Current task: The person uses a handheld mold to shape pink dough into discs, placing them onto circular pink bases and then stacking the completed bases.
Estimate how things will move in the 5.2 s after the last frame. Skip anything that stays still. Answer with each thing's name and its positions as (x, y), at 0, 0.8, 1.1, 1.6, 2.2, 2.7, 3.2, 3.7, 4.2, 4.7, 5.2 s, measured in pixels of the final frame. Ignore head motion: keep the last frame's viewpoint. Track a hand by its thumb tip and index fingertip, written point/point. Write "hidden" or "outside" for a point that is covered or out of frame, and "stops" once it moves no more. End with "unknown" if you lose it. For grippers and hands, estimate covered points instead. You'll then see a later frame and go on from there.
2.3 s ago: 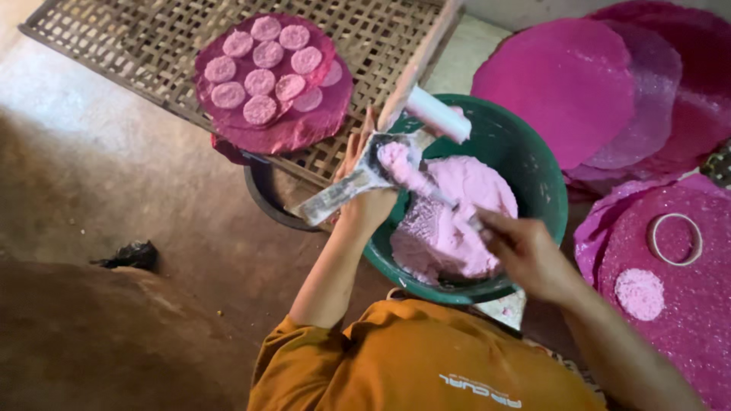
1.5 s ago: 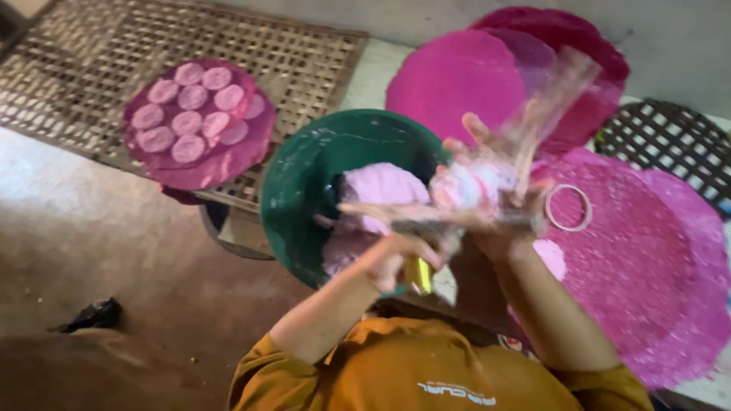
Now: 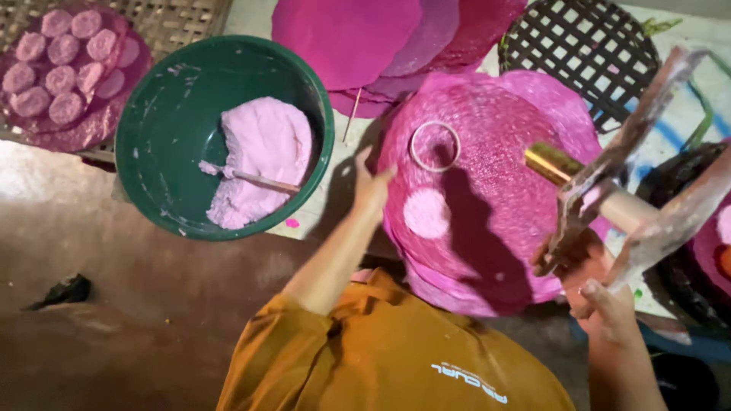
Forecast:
handheld dough press with brass nozzle: (617, 205) (467, 177) (422, 165) (400, 147) (405, 141) (416, 143) (463, 144) (540, 165) (445, 145) (420, 117) (425, 110)
white shaping ring: (435, 146) (435, 146) (435, 146) (435, 146) (435, 146) (435, 146) (435, 146) (424, 150) (415, 147) (405, 144) (405, 144)
glossy round pink base: (485, 188) (452, 182) stops
left hand: (396, 168)/(369, 148) (377, 125)/(395, 94) (345, 81)/(385, 75) (328, 72)/(340, 85) (336, 55)/(353, 69) (361, 63)/(374, 78) (382, 143)/(407, 110) (403, 184)/(424, 114) (410, 55)/(430, 58) (367, 43)/(373, 62) (379, 31)/(383, 49)
right hand: (587, 286)/(559, 238) (501, 223)/(453, 212) (478, 190)/(436, 222) (447, 175)/(442, 222) (444, 177)/(447, 212) (459, 176)/(457, 213) (498, 189)/(464, 197) (565, 214)/(509, 197) (489, 170)/(468, 210) (456, 133)/(464, 177) (450, 130)/(459, 140)

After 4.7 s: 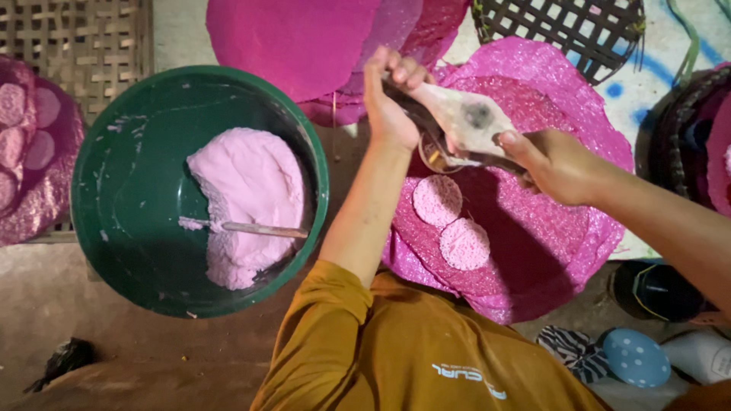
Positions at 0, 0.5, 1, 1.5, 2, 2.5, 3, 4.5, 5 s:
handheld dough press with brass nozzle: (459, 123) (461, 112) (468, 113) (495, 105) (589, 102) (624, 151) (639, 149) (679, 142) (462, 372)
white shaping ring: (443, 150) (443, 150) (443, 150) (443, 150) (447, 149) (439, 147) (440, 142) (504, 103) (514, 103)
left hand: (380, 51)/(389, 71) (389, 32)/(397, 52) (404, 37)/(409, 58) (420, 66)/(442, 71) (439, 158)/(447, 128) (447, 180)/(464, 158) (456, 174)/(471, 151) (566, 155)/(584, 39) (451, 373)/(473, 340)
right hand: (507, 134)/(518, 174) (497, 131)/(501, 133) (506, 131)/(507, 136) (538, 131)/(536, 162) (610, 152)/(564, 163) (633, 215)/(574, 204) (642, 217)/(583, 194) (668, 220)/(618, 206) (526, 396)/(510, 319)

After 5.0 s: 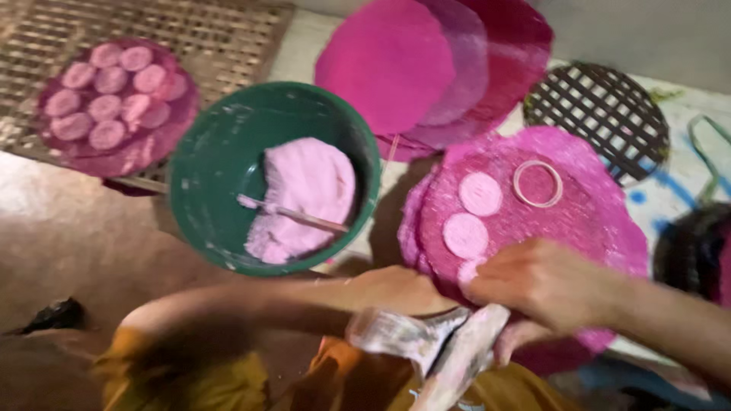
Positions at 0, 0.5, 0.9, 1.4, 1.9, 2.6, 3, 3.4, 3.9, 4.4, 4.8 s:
handheld dough press with brass nozzle: (445, 348) (210, 237) (143, 179) (133, 185) (138, 176) (207, 193) (179, 180) (207, 189) (170, 175) (157, 182) (203, 191)
long thin dough spatula: (299, 216) (276, 214) (258, 213) (272, 216) (286, 218) (247, 173) (269, 177) (263, 183) (259, 162) (281, 162) (256, 189)
left hand: (434, 352)/(459, 336) (157, 257)/(194, 234) (162, 196)/(153, 171) (159, 176)/(132, 150) (155, 171)/(135, 141) (213, 207)/(213, 176) (195, 192)/(186, 165) (209, 198)/(219, 185) (194, 185)/(185, 158) (173, 190)/(164, 157) (215, 208)/(211, 181)
right hand: (498, 364)/(499, 308) (334, 196)/(346, 188) (273, 226)/(279, 209) (267, 164)/(272, 156) (297, 234)/(277, 219) (188, 194)/(170, 184) (219, 177)/(215, 166) (203, 195)/(193, 183) (187, 176)/(180, 160) (248, 166)/(242, 157) (168, 204)/(163, 194)

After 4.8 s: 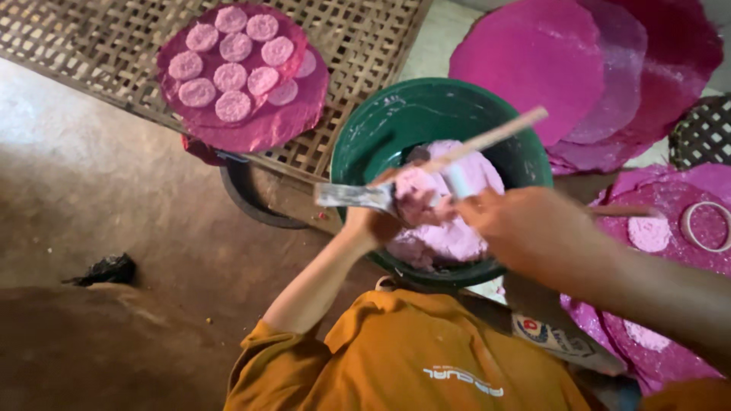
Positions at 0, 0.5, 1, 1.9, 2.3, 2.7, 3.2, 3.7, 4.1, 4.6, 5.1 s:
handheld dough press with brass nozzle: (409, 192) (412, 189) (401, 185) (387, 161) (389, 147) (356, 103) (630, 262) (727, 369) outside outside outside
long thin dough spatula: (531, 210) (526, 216) (533, 221) (444, 148) (480, 185) (450, 219) (441, 212) stops
glossy round pink base: (668, 274) (668, 274) (668, 274) (668, 274) (668, 274) (668, 274) (668, 274) (668, 274) (668, 274) (696, 264) outside
left hand: (428, 213)/(413, 181) (429, 204)/(418, 157) (414, 194)/(419, 151) (403, 162)/(391, 134) (422, 152)/(414, 111) (377, 130)/(361, 102) (558, 293)/(580, 254) (683, 392)/(708, 374) (682, 266)/(729, 236) (586, 168)/(568, 158) (613, 266)/(599, 228)
right hand: (479, 221)/(463, 208) (478, 223)/(467, 206) (485, 220)/(469, 198) (483, 197)/(458, 156) (482, 212)/(479, 189) (462, 240)/(453, 217) outside outside outside outside outside

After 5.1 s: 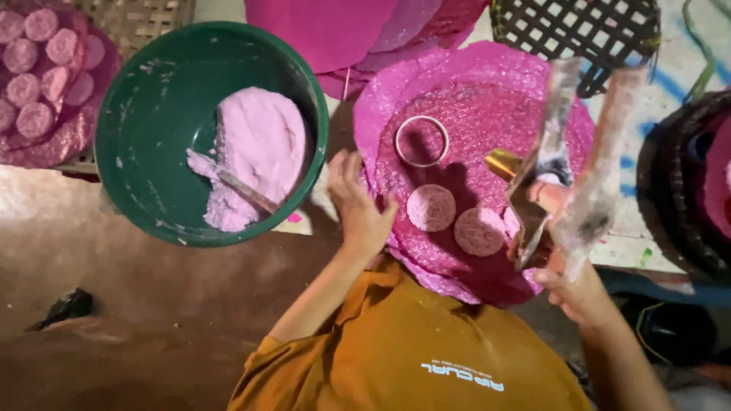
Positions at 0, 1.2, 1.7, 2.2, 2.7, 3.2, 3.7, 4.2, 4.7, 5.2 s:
handheld dough press with brass nozzle: (560, 200) (385, 133) (407, 128) (422, 130) (427, 123) (564, 150) (552, 150) (433, 92) (435, 97) (445, 105)
white shaping ring: (421, 142) (421, 142) (421, 142) (421, 142) (421, 142) (413, 170) (419, 124) (413, 128) stops
glossy round pink base: (471, 177) (446, 171) stops
left hand: (389, 194)/(356, 161) (293, 65)/(309, 70) (325, 51)/(346, 60) (344, 58)/(361, 65) (353, 39)/(382, 43) (402, 204)/(426, 134) (430, 136)/(444, 78) (369, 6)/(379, 31) (381, 27)/(386, 46) (387, 31)/(390, 50)
right hand: (538, 274)/(527, 219) (433, 151)/(441, 201) (457, 149)/(462, 183) (462, 146)/(465, 184) (477, 153)/(479, 178) (606, 210)/(539, 172) (580, 214)/(530, 176) (476, 107)/(481, 157) (467, 110)/(480, 131) (471, 115)/(482, 138)

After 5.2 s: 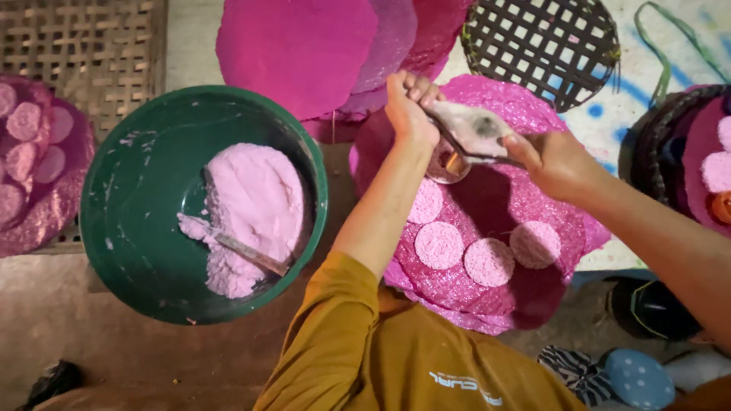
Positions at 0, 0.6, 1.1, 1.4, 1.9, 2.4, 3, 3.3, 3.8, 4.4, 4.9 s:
handheld dough press with brass nozzle: (471, 131) (481, 118) (558, 103) (630, 146) (705, 180) (487, 286) (298, 377) (166, 311) (33, 257) (1, 257) (45, 223)
long thin dough spatula: (240, 248) (240, 248) (240, 248) (240, 248) (240, 248) (240, 248) (240, 248) (240, 248) (218, 252) (262, 244) (163, 251)
white shaping ring: (447, 160) (447, 160) (447, 152) (459, 150) (506, 180) (477, 192) stops
left hand: (400, 66)/(406, 85) (415, 71)/(438, 78) (438, 138)/(429, 104) (470, 177)/(448, 107) (508, 210)/(502, 174) (474, 286)/(471, 218) (248, 389)/(260, 357) (53, 391)/(107, 338) (78, 268)/(67, 255) (20, 249)/outside (62, 225)/(55, 219)
right hand: (502, 140)/(511, 158) (521, 134)/(521, 165) (585, 142)/(543, 160) (645, 203)/(590, 181) (722, 234)/(645, 218) (541, 316)/(538, 261) (349, 342)/(331, 327) (273, 273)/(258, 255) (242, 256)/(230, 233) (276, 259)/(263, 233) (221, 293)/(191, 269)

